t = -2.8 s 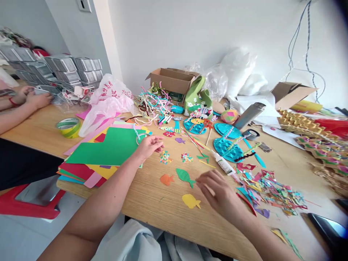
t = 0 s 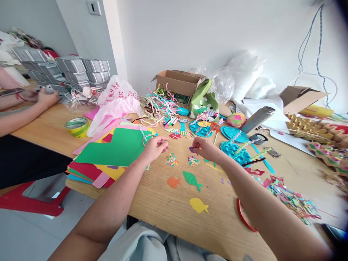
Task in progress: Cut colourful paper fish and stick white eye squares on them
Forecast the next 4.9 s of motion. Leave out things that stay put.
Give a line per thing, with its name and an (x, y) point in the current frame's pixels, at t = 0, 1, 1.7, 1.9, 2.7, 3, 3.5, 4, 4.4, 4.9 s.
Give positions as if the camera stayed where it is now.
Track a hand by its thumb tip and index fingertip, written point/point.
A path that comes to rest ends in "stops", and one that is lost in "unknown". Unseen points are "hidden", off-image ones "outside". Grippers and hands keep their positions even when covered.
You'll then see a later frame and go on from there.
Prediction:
purple paper fish: (193, 150) (214, 195) stops
red paper fish: (175, 136) (175, 136) (175, 136) (174, 137) (195, 163) (207, 174) stops
right hand: (193, 149)/(193, 148) (190, 148)/(186, 147) (178, 135)/(180, 133) (177, 135)/(179, 134) (206, 159)/(207, 163) (217, 176)/(216, 181) (216, 183)/(205, 179) (185, 133)/(185, 133) unknown

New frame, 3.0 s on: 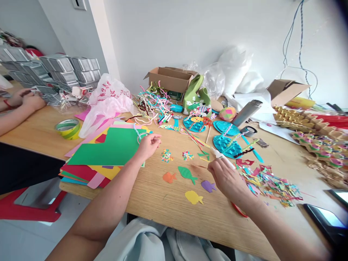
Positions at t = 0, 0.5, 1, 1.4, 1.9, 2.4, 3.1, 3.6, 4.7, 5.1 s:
pink paper fish with a striped side: (175, 129) (175, 129) (175, 129) (176, 129) (178, 130) (169, 159) (152, 166) (156, 168) stops
pale green paper fish with a spotted side: (166, 127) (166, 127) (166, 127) (166, 127) (166, 127) (166, 127) (166, 127) (166, 127) (168, 124) (171, 172)
white tape roll: (142, 138) (142, 138) (142, 138) (142, 138) (142, 138) (142, 138) (142, 138) (148, 139) stops
left hand: (161, 141)/(162, 137) (160, 142)/(162, 138) (158, 141)/(161, 138) (159, 141)/(162, 137) (160, 142)/(162, 138) (160, 141)/(162, 138) (157, 138)/(159, 134) (149, 133)/(151, 128) stops
right hand: (210, 168)/(210, 173) (209, 175)/(199, 172) (179, 129)/(180, 129) unknown

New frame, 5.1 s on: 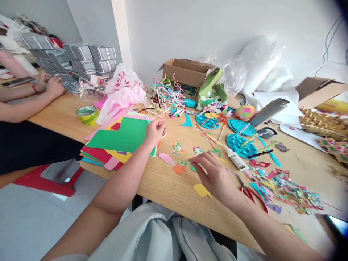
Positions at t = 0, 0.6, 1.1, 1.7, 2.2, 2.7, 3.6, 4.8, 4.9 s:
pale green paper fish with a spotted side: (183, 163) (171, 185) stops
white tape roll: (162, 131) (162, 132) (163, 132) (161, 131) (168, 126) (210, 138) (206, 143) (202, 135) (200, 134)
left hand: (163, 126)/(166, 121) (163, 128)/(167, 123) (165, 127)/(168, 123) (165, 129)/(165, 128) (167, 132)/(168, 133) (212, 146)/(212, 148) (207, 154)/(209, 156) (204, 147)/(206, 148) (204, 146)/(204, 147)
right hand: (195, 166)/(189, 164) (188, 196)/(179, 190) (187, 181)/(178, 173) (193, 180)/(185, 172) (226, 174)/(221, 168) (226, 145)/(222, 146) (196, 129)/(196, 129) (255, 200)/(251, 198) (260, 203)/(254, 200)

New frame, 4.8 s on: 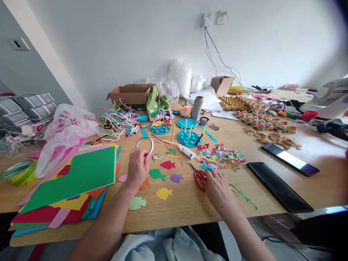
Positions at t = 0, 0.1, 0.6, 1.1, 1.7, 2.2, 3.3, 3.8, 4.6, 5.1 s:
white tape roll: (145, 146) (143, 146) (140, 144) (139, 144) (123, 140) (124, 139) (128, 141) stops
red-handled scissors: (200, 178) (199, 178) (205, 157) (188, 152) (159, 144) (180, 142) (173, 145) (199, 156) (175, 142) (166, 138)
white glue bottle: (186, 152) (186, 152) (186, 152) (186, 152) (151, 145) stops
left hand: (148, 155)/(150, 155) (148, 155)/(148, 155) (145, 153)/(146, 153) (144, 153)/(145, 153) (130, 148)/(131, 149) (132, 148)/(132, 149) (135, 150)/(135, 149) stops
right hand: (204, 179)/(203, 179) (208, 179)/(205, 179) (207, 162)/(207, 159) (190, 154)/(191, 153) (159, 146)/(161, 145) (179, 142)/(179, 143) (171, 147)/(173, 145) (202, 159)/(200, 160) (176, 144)/(176, 144) (167, 139)/(168, 138)

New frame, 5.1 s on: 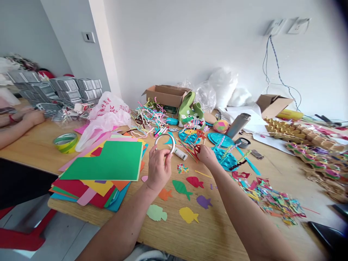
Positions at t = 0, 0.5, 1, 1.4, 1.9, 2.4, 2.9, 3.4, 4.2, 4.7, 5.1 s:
white tape roll: (165, 144) (177, 150) (189, 164) (190, 166) (191, 166) (191, 167) (193, 172) (186, 163) (186, 165) stops
red-handled scissors: (196, 149) (207, 157) (207, 181) (208, 183) (209, 183) (208, 186) (207, 188) (199, 184) stops
left hand: (170, 155)/(172, 156) (177, 156)/(176, 158) (191, 173)/(190, 174) (191, 177)/(193, 177) (193, 177)/(193, 179) (193, 177)/(193, 178) (192, 178)/(194, 180) (187, 166)/(186, 171) (188, 169)/(188, 173) stops
right hand: (197, 151)/(197, 149) (199, 154)/(200, 158) (197, 172)/(195, 173) (197, 177)/(200, 181) (199, 177)/(201, 181) (200, 178)/(202, 183) (197, 179)/(201, 185) (191, 179)/(198, 187) (189, 181)/(198, 191) (188, 181)/(199, 193) (188, 182)/(201, 193)

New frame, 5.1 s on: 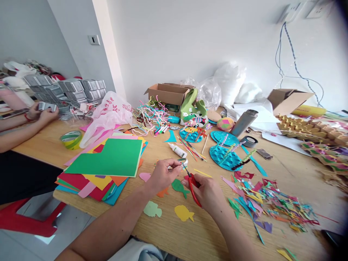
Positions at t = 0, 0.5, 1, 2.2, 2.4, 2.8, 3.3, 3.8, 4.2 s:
white tape roll: (181, 163) (180, 162) (174, 158) (172, 160) (170, 160) (172, 159) (178, 166) (183, 180) (175, 176)
red-handled scissors: (192, 184) (191, 184) (195, 180) (186, 185) (188, 191) (229, 215) (229, 233) outside hidden
left hand: (183, 167)/(183, 171) (182, 167)/(182, 172) (176, 159)/(176, 153) (177, 166)/(176, 166) (173, 161)/(173, 160) (177, 164)/(176, 164) (187, 180)/(185, 179) (186, 200)/(188, 205) (186, 200)/(188, 193)
right hand: (183, 179)/(197, 191) (184, 179)/(197, 189) (192, 174)/(200, 184) (186, 182)/(191, 182) (187, 187)/(194, 188) (229, 216)/(238, 221) (227, 217)/(228, 224) (196, 205)/(193, 209) (195, 209)/(195, 217)

